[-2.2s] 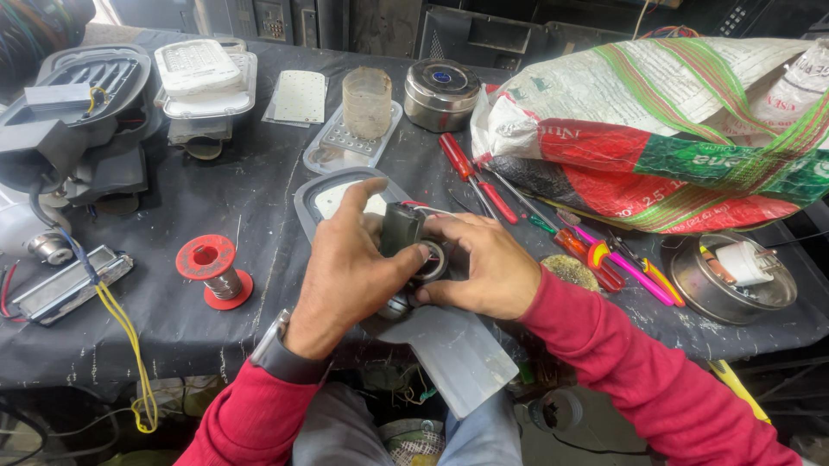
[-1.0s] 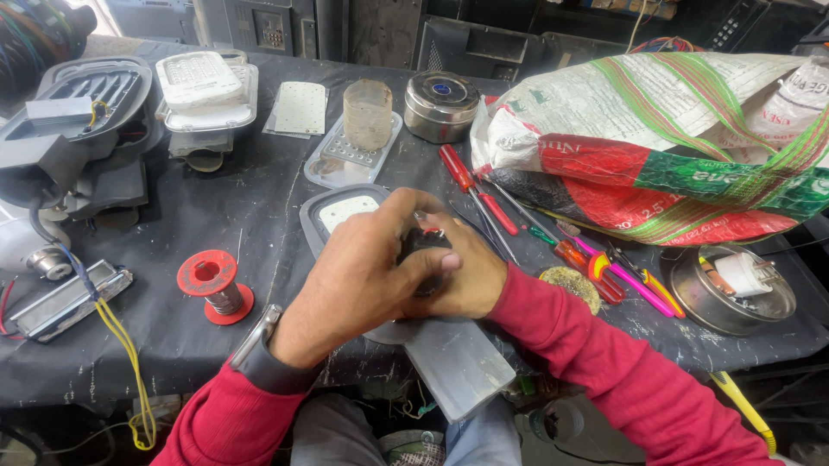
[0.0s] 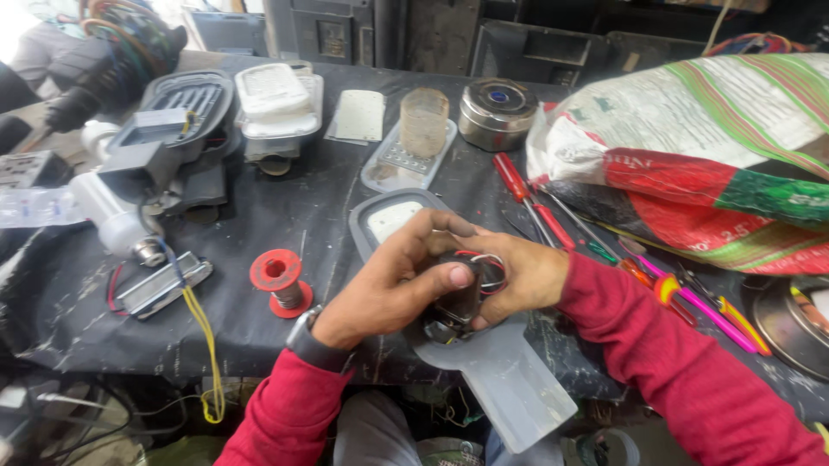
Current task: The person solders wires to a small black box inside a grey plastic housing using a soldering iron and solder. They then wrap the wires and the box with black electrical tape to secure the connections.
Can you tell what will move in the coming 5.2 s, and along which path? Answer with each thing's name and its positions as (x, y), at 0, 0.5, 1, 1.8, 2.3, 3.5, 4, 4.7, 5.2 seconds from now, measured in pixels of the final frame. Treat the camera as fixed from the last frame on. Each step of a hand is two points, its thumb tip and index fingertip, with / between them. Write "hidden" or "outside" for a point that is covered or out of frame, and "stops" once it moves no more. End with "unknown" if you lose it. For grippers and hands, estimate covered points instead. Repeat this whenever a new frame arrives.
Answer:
small black box with wires: (455, 287) (445, 268) (426, 256) (420, 239) (456, 252) (419, 240) (464, 264) (425, 243) (421, 242)
roll of black electrical tape: (488, 272) (480, 261) (468, 270) (464, 296) (483, 265) (428, 304) (441, 298) (458, 289) (470, 285)
grey plastic lamp housing with white LED panel: (459, 317) (450, 304) (446, 309) (449, 306) (444, 308) (447, 306) (445, 305) (448, 304) (449, 299)
left hand: (464, 269)/(473, 229) (449, 247)/(450, 211) (430, 232)/(416, 205) (457, 263)/(412, 198) (473, 288)/(459, 194) (444, 258)/(433, 219) (483, 295)/(494, 233) (451, 258)/(438, 202) (440, 239)/(428, 193)
right hand: (478, 327)/(425, 262) (466, 314)/(433, 241) (463, 311)/(453, 260) (481, 327)/(449, 271) (447, 314)/(448, 237) (478, 317)/(456, 262) (441, 313)/(429, 260) (470, 284)/(453, 257) (479, 237)/(495, 232)

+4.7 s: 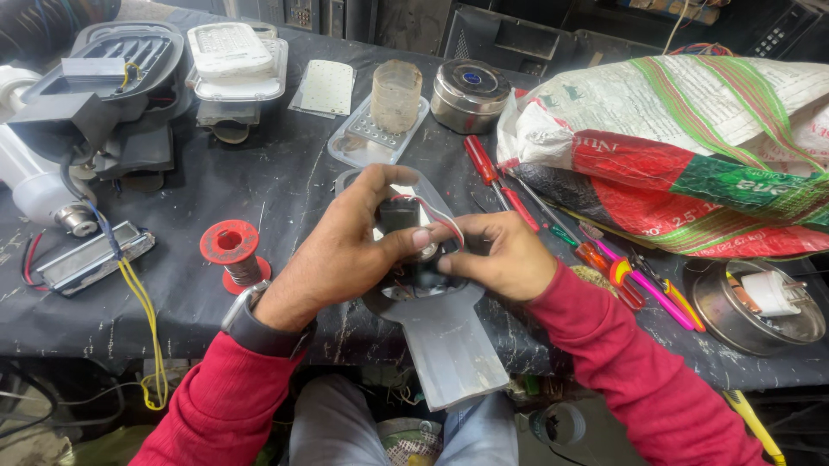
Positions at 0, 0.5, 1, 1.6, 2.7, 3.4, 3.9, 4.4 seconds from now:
small black box with wires: (400, 220) (397, 219) (399, 216) (415, 212) (426, 252) (420, 248) (415, 249) (395, 225)
roll of black electrical tape: (430, 269) (442, 266) (447, 271) (421, 294) (466, 243) hidden hidden (431, 247)
left hand: (426, 236)/(416, 180) (416, 217)/(404, 171) (418, 213)/(399, 172) (435, 213)/(393, 162) (445, 246)/(447, 156) (425, 247)/(443, 181) (418, 251)/(432, 190) (410, 255)/(384, 157)
right hand: (443, 265)/(427, 238) (453, 218)/(469, 214) (430, 303)/(429, 253) (444, 329)/(422, 277) (453, 275)/(413, 198) (425, 283)/(406, 242) (428, 292)/(421, 260) (429, 284)/(433, 246)

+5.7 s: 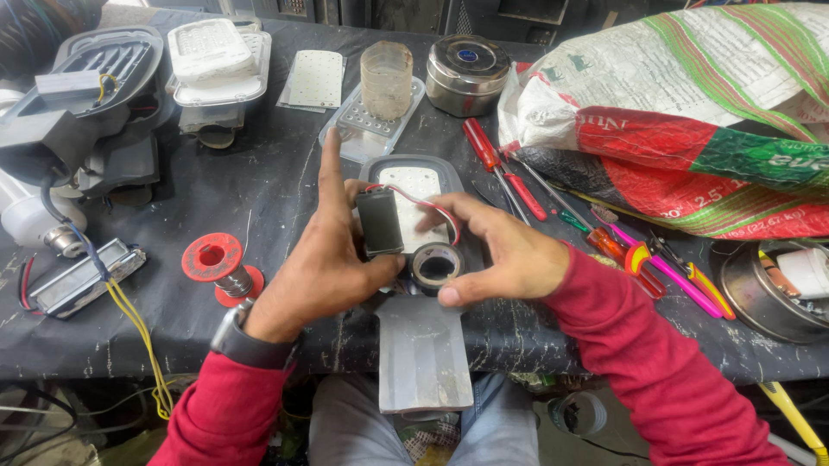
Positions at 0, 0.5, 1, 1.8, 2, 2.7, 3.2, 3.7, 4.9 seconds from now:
small black box with wires: (380, 221) (396, 212) (411, 222) (411, 222) (411, 222) (411, 222) (411, 222) (411, 222) (431, 235)
roll of black electrical tape: (437, 267) (429, 272) (425, 264) (444, 268) (440, 270) (448, 264) (451, 260) (764, 239) (540, 218)
left hand: (393, 259)/(318, 132) (406, 242)/(355, 142) (374, 262)/(359, 234) (404, 279)/(405, 278) (405, 281)/(406, 276) (408, 283)/(415, 274) (408, 268)/(407, 274) (416, 273)/(410, 279) (406, 272)/(410, 273)
right hand: (446, 292)/(427, 218) (429, 305)/(439, 285) (447, 267)/(450, 282) (429, 286)/(436, 251) (419, 298)/(425, 229) (463, 260)/(448, 223) (428, 268)/(436, 241) (694, 256)/(718, 217) (436, 268)/(419, 226)

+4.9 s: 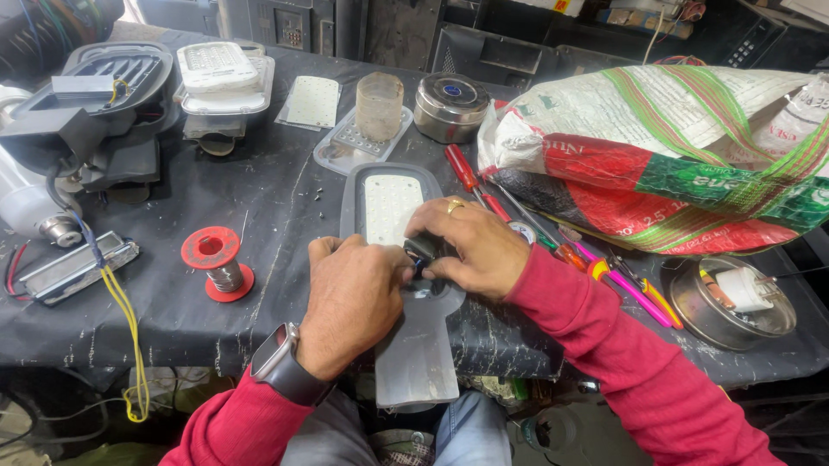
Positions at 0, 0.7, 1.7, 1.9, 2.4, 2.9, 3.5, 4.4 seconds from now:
left hand: (402, 274)/(405, 275) (421, 268)/(388, 270) (368, 291)/(362, 278) (384, 286)/(373, 279) (402, 271)/(386, 264) (397, 258)/(389, 262) (374, 266)/(371, 263) (368, 293)/(374, 289)
right hand: (429, 273)/(416, 232) (432, 265)/(421, 223) (439, 269)/(421, 231) (432, 277)/(422, 232) (423, 255)/(425, 221) (407, 280)/(396, 246) (410, 263)/(413, 240) (416, 272)/(401, 241)

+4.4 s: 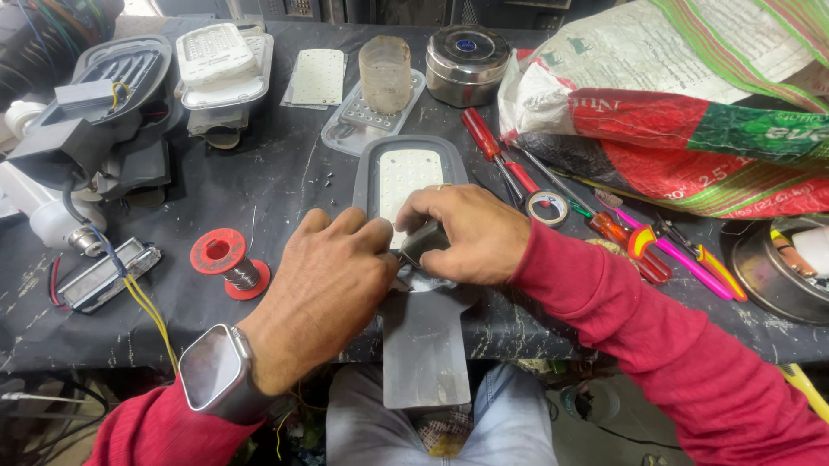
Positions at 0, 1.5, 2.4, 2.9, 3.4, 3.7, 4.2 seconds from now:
small black box with wires: (426, 241) (441, 241) (419, 258) (420, 257) (424, 257) (428, 256) (432, 256)
left hand: (372, 287)/(377, 283) (388, 276)/(374, 278) (384, 276)/(367, 287) (388, 277)/(375, 284) (379, 280)/(370, 285) stops
right hand: (423, 259)/(404, 226) (426, 269)/(423, 250) (409, 284)/(402, 265) (407, 280)/(395, 255) (427, 277)/(409, 250) (430, 278)/(405, 248) (421, 279)/(410, 249)

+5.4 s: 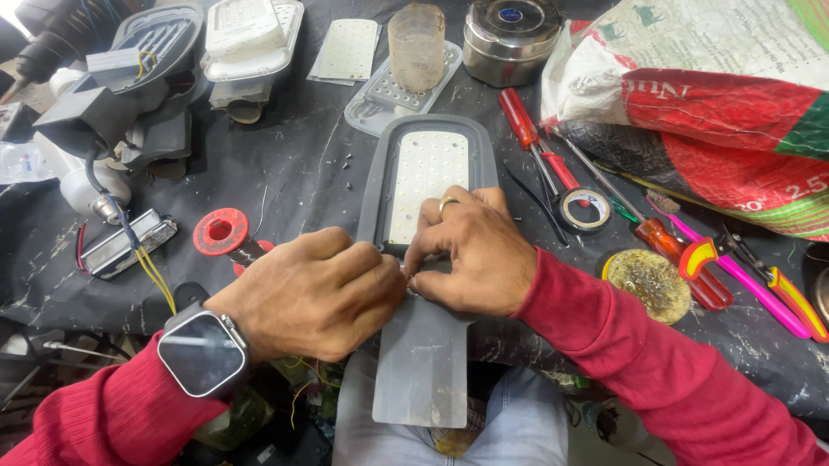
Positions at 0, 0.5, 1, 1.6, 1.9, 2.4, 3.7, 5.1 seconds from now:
small black box with wires: hidden (441, 261) (439, 262) (428, 235) (436, 250) (435, 254) (414, 251) (412, 245)
left hand: (372, 303)/(393, 279) (387, 275)/(403, 212) (402, 279)/(398, 276) (393, 270)/(380, 270) (392, 269)/(381, 271) (390, 264)/(386, 266) (400, 281)/(389, 278) (404, 276)/(398, 270)
right hand: (416, 288)/(416, 276) (417, 284)/(419, 269) (408, 283)/(421, 252) (424, 223)/(426, 200) (418, 276)/(407, 249) (413, 262)/(408, 254) (423, 252)/(419, 240) (421, 268)/(413, 229)

